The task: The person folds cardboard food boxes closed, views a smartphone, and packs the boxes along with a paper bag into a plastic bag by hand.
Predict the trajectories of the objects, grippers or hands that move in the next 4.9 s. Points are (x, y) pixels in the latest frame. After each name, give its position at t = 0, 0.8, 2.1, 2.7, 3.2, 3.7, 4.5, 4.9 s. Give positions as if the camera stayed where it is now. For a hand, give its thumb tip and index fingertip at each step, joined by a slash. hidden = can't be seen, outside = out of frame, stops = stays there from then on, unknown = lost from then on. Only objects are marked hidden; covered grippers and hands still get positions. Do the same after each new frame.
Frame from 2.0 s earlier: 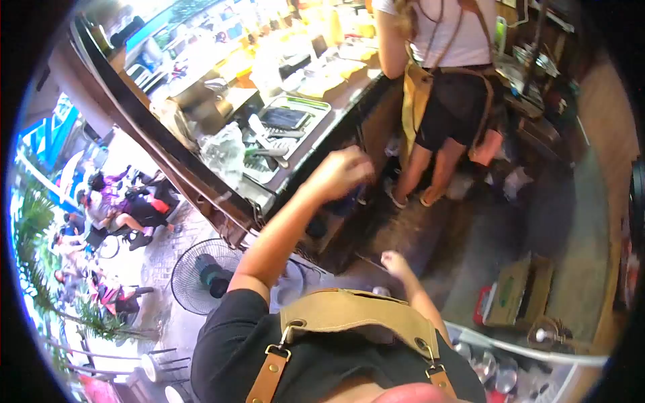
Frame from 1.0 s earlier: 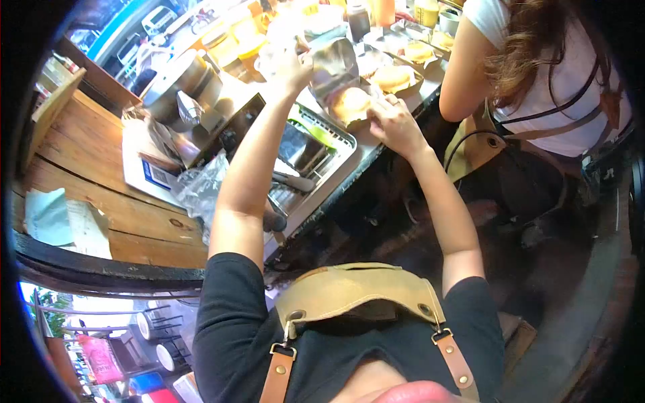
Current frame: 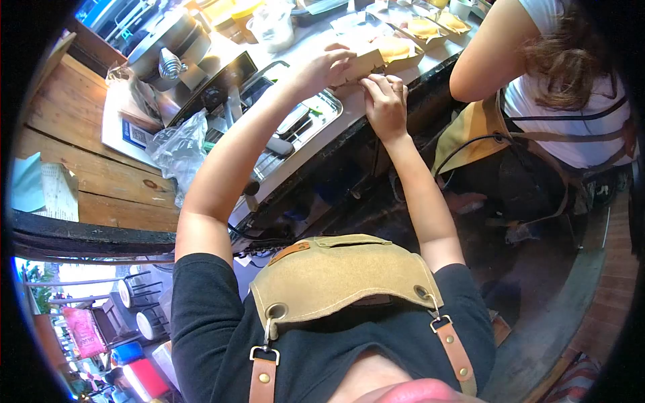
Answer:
brown cardboard burger box: (360, 68) (358, 71) (340, 58) (338, 58) (343, 49) (337, 54) (326, 53) (327, 47)
left hand: (347, 66)/(355, 55) (345, 78)/(354, 68) (323, 83)/(344, 54) (334, 81)/(338, 54) (337, 78)/(346, 52) (329, 85)/(341, 52) (321, 64)/(335, 53) (322, 62)/(332, 52)
right hand: (366, 91)/(364, 82) (368, 85)/(363, 76) (362, 77)/(355, 52) (354, 75)/(347, 53) (350, 81)/(347, 69) (343, 81)/(341, 73) (346, 86)/(342, 72) (347, 79)/(342, 68)

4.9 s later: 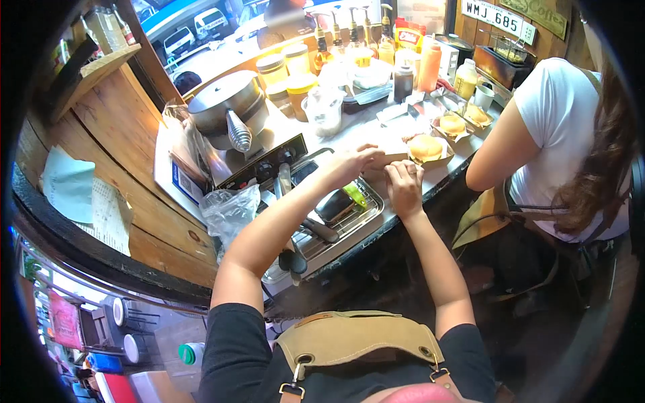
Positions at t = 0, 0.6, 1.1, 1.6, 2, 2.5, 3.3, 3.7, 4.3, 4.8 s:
brown cardboard burger box: (388, 160) (391, 160) (387, 158) (387, 160) (391, 160) (392, 162) hidden hidden (383, 177) (371, 149)
left hand: (372, 162)/(381, 153) (378, 163)/(385, 150) (377, 157)/(386, 146) (378, 157)/(387, 146) (379, 160)/(388, 148) (375, 161)/(381, 147) (375, 169)/(378, 154) (376, 167)/(377, 153) (381, 156)/(378, 146) (338, 144)/(333, 137)
right hand: (390, 178)/(387, 168) (393, 180)/(391, 170) (392, 180)/(389, 169) (391, 186)/(390, 170) (389, 191)/(389, 172) (392, 183)/(391, 169) (406, 178)/(410, 164) (398, 178)/(400, 167) (392, 176)/(398, 157) (375, 155)/(383, 136)

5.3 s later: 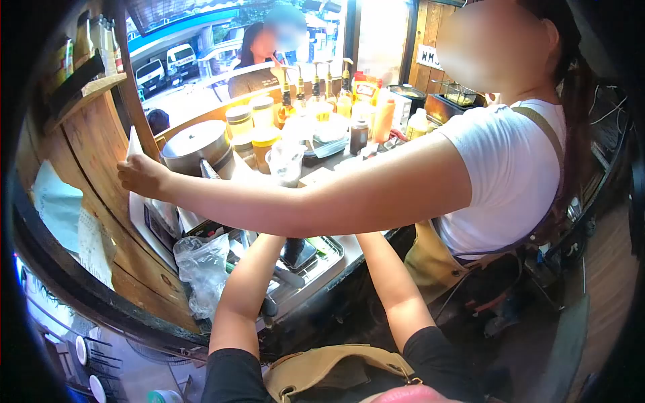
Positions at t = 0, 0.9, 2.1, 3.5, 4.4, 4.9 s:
brown cardboard burger box: (321, 178) (322, 193) (319, 193) (322, 184) stops
brown cardboard burger box: (380, 200) (380, 200) (380, 200) (385, 194) (377, 199) (373, 213)
left hand: (301, 194)/(299, 195) (314, 187)/(309, 196) (304, 194)/(305, 195) (312, 194)/(309, 187) (352, 156)/(351, 154) (382, 208)/(391, 185)
right hand: (331, 195)/(336, 177) (322, 203)/(313, 186) (317, 205)/(308, 189) (357, 191)/(358, 181) (403, 206)/(404, 200) (389, 232)/(396, 222)

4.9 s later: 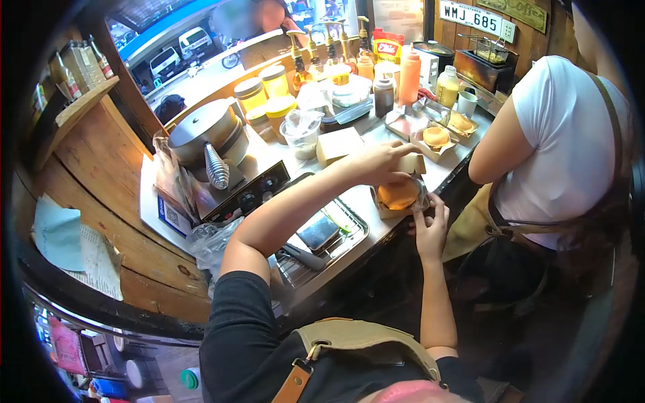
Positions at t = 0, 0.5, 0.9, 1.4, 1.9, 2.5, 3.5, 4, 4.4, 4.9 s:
brown cardboard burger box: (399, 187) (400, 192) (408, 191) (409, 195) (411, 200) (411, 198) (411, 198) (409, 204) (412, 200) (411, 197)
left hand: (409, 182)/(419, 154) (400, 189)/(409, 164) (401, 206)/(414, 177) (390, 207)/(412, 186) (388, 213)/(413, 196) (392, 212)/(412, 197) (388, 209)/(405, 193) (393, 210)/(403, 197) (387, 208)/(404, 195) (383, 203)/(406, 192)
right hand: (418, 209)/(427, 196) (403, 213)/(408, 208) (402, 211)/(409, 205) (405, 224)/(408, 213) (402, 232)/(408, 215) (403, 233)/(410, 217) (408, 238)/(409, 216) (421, 223)/(429, 211) (414, 225)/(417, 216) (396, 224)/(400, 211)

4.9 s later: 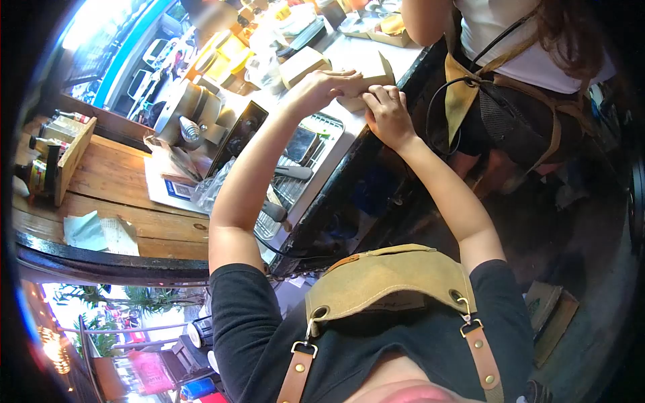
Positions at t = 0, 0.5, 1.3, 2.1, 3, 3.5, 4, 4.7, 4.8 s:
left hand: (344, 94)/(360, 75) (340, 92)/(358, 75) (362, 91)/(368, 76) (360, 81)/(365, 66) (361, 84)/(365, 74) (357, 84)/(361, 75) (356, 88)/(361, 80) (364, 93)/(364, 81) (362, 90)/(361, 80)
right hand: (369, 111)/(364, 96) (369, 109)/(365, 96) (392, 104)/(389, 90) (389, 95)/(393, 85) (369, 104)/(365, 99) (370, 108)/(365, 102) (374, 109)/(368, 99) (377, 95)/(378, 77) (376, 90)/(378, 74)

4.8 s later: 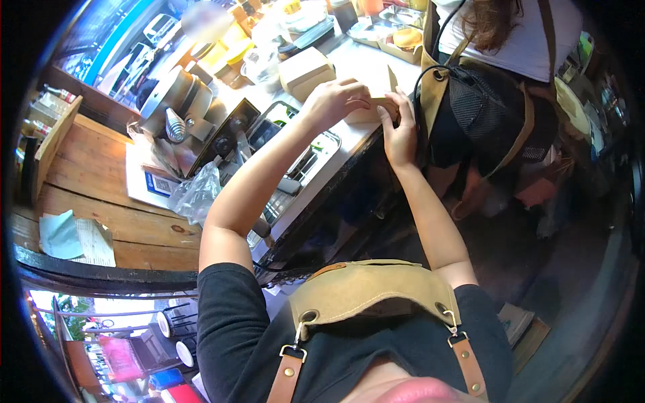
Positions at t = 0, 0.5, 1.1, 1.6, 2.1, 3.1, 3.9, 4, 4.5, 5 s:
brown cardboard burger box: (376, 101) (337, 84) hidden hidden hidden hidden hidden hidden hidden hidden
round white stool: hidden hidden (268, 385) (282, 401) (254, 394) hidden (232, 402) hidden hidden hidden
black fridge door: hidden hidden outside outside outside outside (271, 396) (274, 398) hidden hidden
plastic-wrapped meat portion: hidden hidden hidden hidden hidden hidden outside outside outside (388, 363)
left hand: (366, 107)/(367, 97) (358, 113)/(357, 99) (270, 363)/(282, 348) outside outside outside outside outside outside (344, 369)/(351, 359)
right hand: (381, 109)/(387, 93) (364, 95)/(361, 84) (264, 351)/(281, 350) (294, 381)/(295, 375) (287, 397)/(288, 393) outside outside outside outside (399, 364)/(398, 361)

